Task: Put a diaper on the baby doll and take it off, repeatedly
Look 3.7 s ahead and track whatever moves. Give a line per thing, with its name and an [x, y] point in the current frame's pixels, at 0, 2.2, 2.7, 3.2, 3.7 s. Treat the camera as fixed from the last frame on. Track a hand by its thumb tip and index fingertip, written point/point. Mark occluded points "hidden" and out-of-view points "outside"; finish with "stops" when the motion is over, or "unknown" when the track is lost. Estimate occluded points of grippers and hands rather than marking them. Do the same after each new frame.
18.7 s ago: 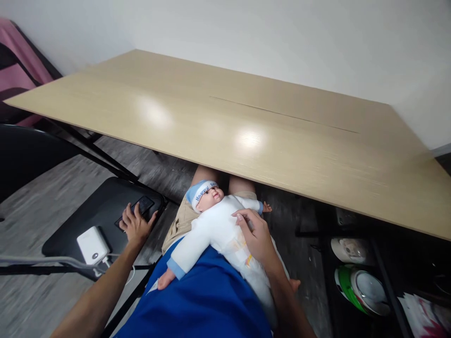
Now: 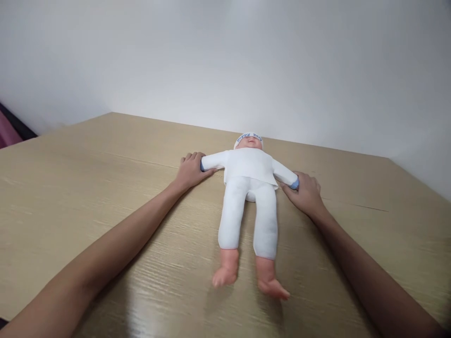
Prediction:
baby doll in white outfit: [249, 180] [252, 204] stops

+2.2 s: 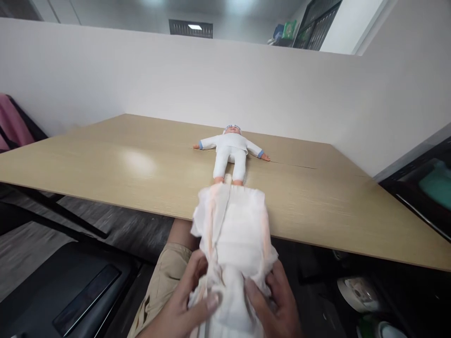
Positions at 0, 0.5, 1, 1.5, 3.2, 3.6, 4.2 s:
baby doll in white outfit: [231, 150] [231, 150] [231, 150] [231, 150] [225, 135] [229, 141] [229, 147]
white diaper with orange print: [233, 258] [220, 261] [219, 250] [219, 226] [225, 173] [225, 169] [225, 169]
left hand: [210, 295]/[211, 248] [214, 256]/[207, 233] [202, 246]/[203, 243] [213, 181]/[239, 182] [239, 153]/[245, 144] [218, 166]/[223, 160] [200, 175]/[216, 174]
right hand: [248, 277]/[251, 257] [245, 252]/[253, 240] [209, 218]/[208, 200] [213, 214]/[210, 198] [241, 159]/[244, 153] unknown

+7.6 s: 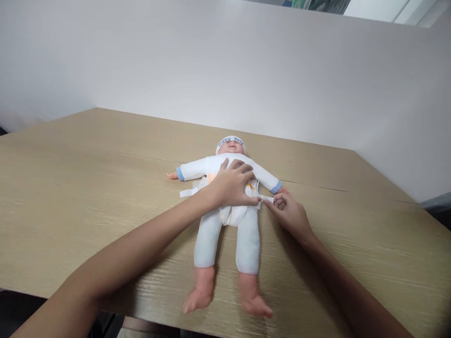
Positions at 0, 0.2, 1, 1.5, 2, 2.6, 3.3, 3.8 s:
white diaper with orange print: [234, 199] [232, 197] [232, 197] [228, 195] [220, 195] [225, 198] [225, 195] [219, 198]
left hand: [259, 200]/[256, 181] [257, 197]/[255, 180] [253, 194]/[256, 166] [208, 176]/[210, 164] [195, 188]/[185, 186] [213, 175]/[201, 185] [214, 172]/[211, 170] [209, 187]/[211, 182]
right hand: [265, 198]/[274, 204] [270, 194]/[275, 203] [249, 197]/[244, 178] [253, 196]/[243, 179] [206, 184]/[211, 179] [207, 184]/[208, 169] [218, 175]/[209, 165] [228, 188]/[216, 180]

